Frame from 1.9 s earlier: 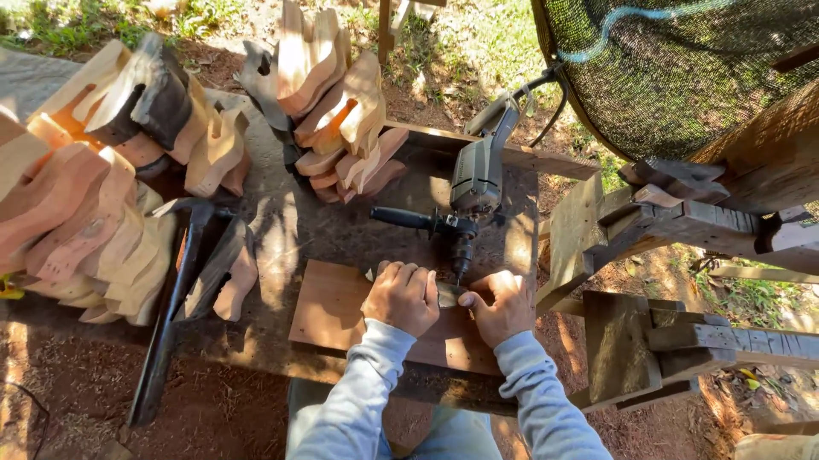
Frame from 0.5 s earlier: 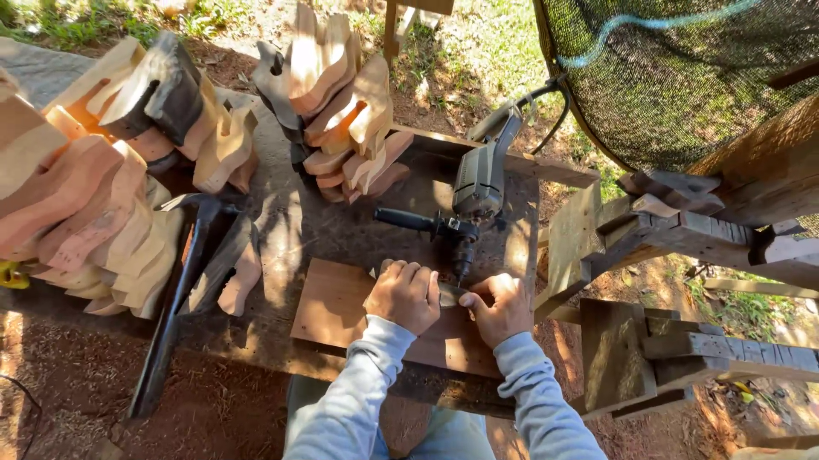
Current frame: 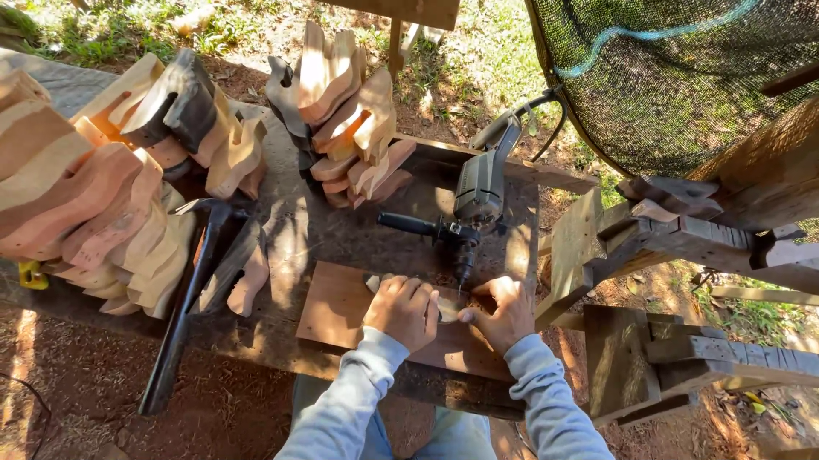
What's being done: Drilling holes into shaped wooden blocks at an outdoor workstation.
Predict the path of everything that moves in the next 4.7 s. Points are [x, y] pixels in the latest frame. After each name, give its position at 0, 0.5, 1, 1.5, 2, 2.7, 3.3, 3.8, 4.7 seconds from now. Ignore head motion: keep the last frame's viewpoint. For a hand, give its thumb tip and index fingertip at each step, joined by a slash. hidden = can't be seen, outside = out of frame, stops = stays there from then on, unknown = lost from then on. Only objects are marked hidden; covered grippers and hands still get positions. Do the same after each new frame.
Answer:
shaped dark wooden block: [413, 299] [420, 289] [423, 284] [413, 325] [422, 368] [432, 366] [415, 303] stops
left hand: [436, 295]/[429, 293] [438, 274]/[430, 280] [438, 270]/[429, 276] [441, 327]/[429, 308] [428, 413]/[413, 354] [417, 355]/[416, 316] [439, 300]/[434, 296] [438, 296]/[433, 296] [436, 290]/[431, 291]
right hand: [452, 320]/[475, 294] [458, 301]/[476, 297] [469, 290]/[477, 291] [508, 290]/[509, 281] [454, 454]/[466, 402] [440, 382]/[478, 336] [467, 314]/[475, 285] [457, 315]/[470, 292] [460, 309]/[469, 294]

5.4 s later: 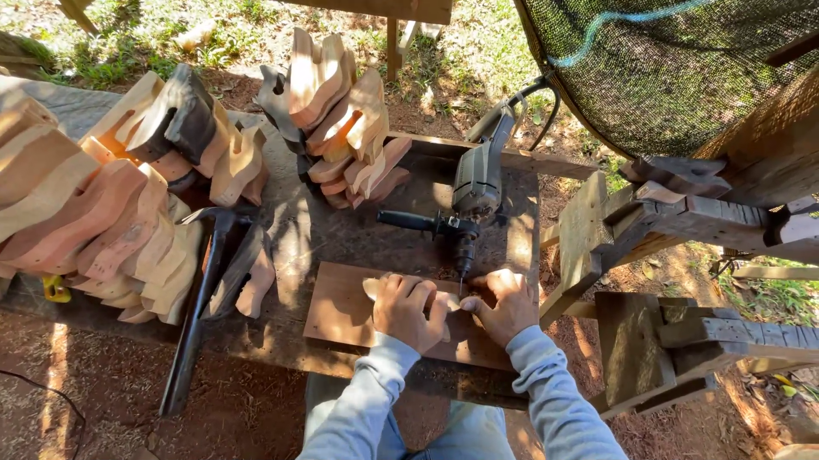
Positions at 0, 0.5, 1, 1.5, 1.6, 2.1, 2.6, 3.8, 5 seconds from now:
shaped dark wooden block: [413, 299] [415, 290] [416, 289] [414, 298] [414, 290] [415, 285] [416, 286] [416, 270] [436, 402]
left hand: [446, 295]/[433, 291] [438, 281]/[433, 280] [437, 279]/[432, 278] [436, 290]/[433, 290] [436, 285]/[432, 285] [434, 275]/[431, 273] [436, 277]/[432, 276] [436, 265]/[433, 266] [404, 354]/[416, 398]
right hand: [458, 307]/[477, 284] [460, 301]/[475, 286] [460, 298]/[474, 286] [459, 311]/[475, 282] [459, 307]/[476, 283] [461, 295]/[477, 283] [462, 296]/[476, 284] [463, 289]/[477, 287] [478, 376]/[465, 381]

